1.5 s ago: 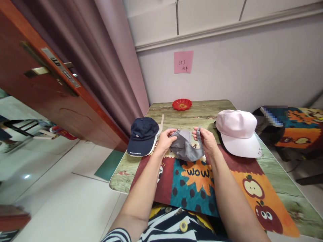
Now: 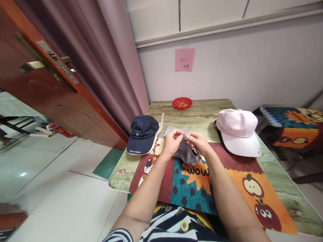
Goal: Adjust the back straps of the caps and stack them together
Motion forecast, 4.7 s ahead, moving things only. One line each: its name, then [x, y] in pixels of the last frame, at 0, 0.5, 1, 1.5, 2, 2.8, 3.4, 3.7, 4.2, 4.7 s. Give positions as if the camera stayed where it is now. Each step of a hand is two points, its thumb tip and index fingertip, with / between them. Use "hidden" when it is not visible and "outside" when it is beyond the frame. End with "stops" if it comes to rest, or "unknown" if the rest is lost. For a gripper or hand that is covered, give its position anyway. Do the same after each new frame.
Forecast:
left hand: [183, 136]/[183, 136] [185, 139]/[186, 135] [184, 138]/[185, 134] [185, 137]/[185, 134] [184, 139]/[185, 135] [184, 136]/[182, 139] [177, 132]/[175, 136] [179, 135]/[176, 138] [182, 136]/[180, 139] [185, 143]/[185, 139]

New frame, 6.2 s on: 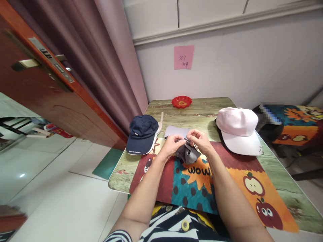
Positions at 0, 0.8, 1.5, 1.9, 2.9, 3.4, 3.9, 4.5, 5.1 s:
left hand: [187, 141]/[184, 142] [186, 140]/[184, 141] [187, 142]/[186, 143] [187, 144]/[186, 143] [187, 142]/[185, 140] [186, 143]/[186, 141] [184, 139]/[184, 137] [183, 139]/[180, 138] [181, 139]/[182, 139]
right hand: [186, 136]/[188, 137] [187, 137]/[189, 137] [187, 139]/[189, 136] [187, 140]/[189, 138] [188, 140]/[188, 140] [187, 140]/[188, 139] [183, 143]/[182, 136] stops

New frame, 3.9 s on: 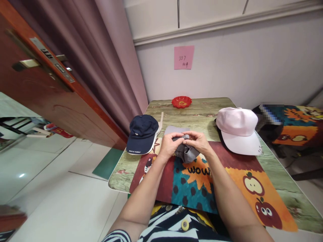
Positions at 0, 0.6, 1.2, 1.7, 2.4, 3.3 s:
left hand: [184, 139]/[184, 136] [183, 139]/[180, 138] [181, 138]/[182, 139] [173, 138]/[173, 138] [180, 137]/[177, 142] [183, 147]/[181, 150]
right hand: [183, 143]/[182, 135] [183, 142]/[181, 136] [183, 142]/[182, 136] [182, 142]/[181, 137] [186, 140]/[187, 145] [184, 145]/[184, 148]

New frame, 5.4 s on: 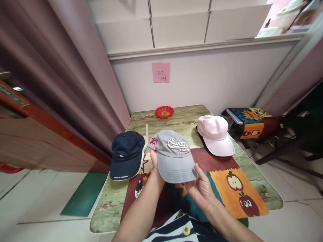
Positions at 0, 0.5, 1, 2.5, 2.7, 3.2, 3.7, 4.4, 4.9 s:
gray baseball cap with white lettering: [173, 154] [210, 106] [216, 127] [216, 131] [215, 131] [218, 134] stops
left hand: [155, 140]/[167, 136] [183, 166]/[182, 167] [182, 168]/[183, 169] [182, 170]/[184, 171] [182, 170]/[184, 172] [179, 170]/[181, 170] [123, 139]/[118, 137] [124, 142]/[122, 137] [119, 131]/[118, 132]
right hand: [193, 164]/[189, 161] [226, 110]/[224, 108] [231, 137]/[231, 134] [227, 141]/[236, 139] [216, 142]/[230, 137] [193, 151]/[198, 140] [176, 152]/[176, 148] [174, 153]/[174, 150] [175, 152]/[175, 151]

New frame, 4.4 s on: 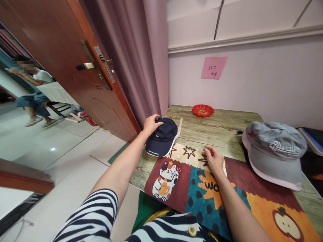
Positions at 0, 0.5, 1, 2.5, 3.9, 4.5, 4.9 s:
navy baseball cap: [162, 136] [164, 128] [193, 126] [197, 152] [199, 147] stops
left hand: [162, 123]/[161, 118] [162, 111]/[162, 111] [193, 106]/[193, 106] [194, 150]/[193, 147] [203, 136]/[206, 131] [199, 134]/[198, 131] [198, 133]/[197, 130]
right hand: [205, 149]/[205, 147] [207, 149]/[205, 148] [212, 148]/[205, 141] [210, 153]/[210, 152] [206, 132]/[206, 137] [207, 134]/[204, 138] [204, 132]/[203, 140]

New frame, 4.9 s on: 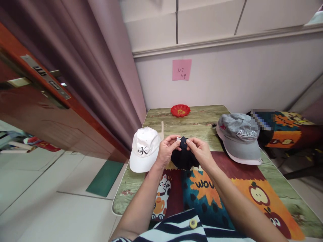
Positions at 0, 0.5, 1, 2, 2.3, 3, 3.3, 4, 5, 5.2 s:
navy baseball cap: [184, 154] [180, 154] [179, 155] [180, 156] [181, 156] [183, 157] [184, 158] [183, 157] [178, 158] [179, 159]
left hand: [181, 142]/[180, 138] [179, 142]/[178, 141] [177, 143]/[177, 142] [179, 145]/[178, 144] [180, 145]/[179, 145] [180, 145]/[179, 145] [182, 146]/[181, 146] [182, 147]/[179, 147] [180, 146]/[179, 140] [185, 152]/[183, 152]
right hand: [186, 141]/[187, 147] [185, 143]/[185, 148] [183, 145]/[183, 146] [183, 147]/[183, 152] [184, 148]/[185, 152] [187, 147]/[187, 146] [187, 148]/[186, 149] [189, 149]/[187, 151] [181, 151]/[179, 145] [183, 151]/[181, 145]

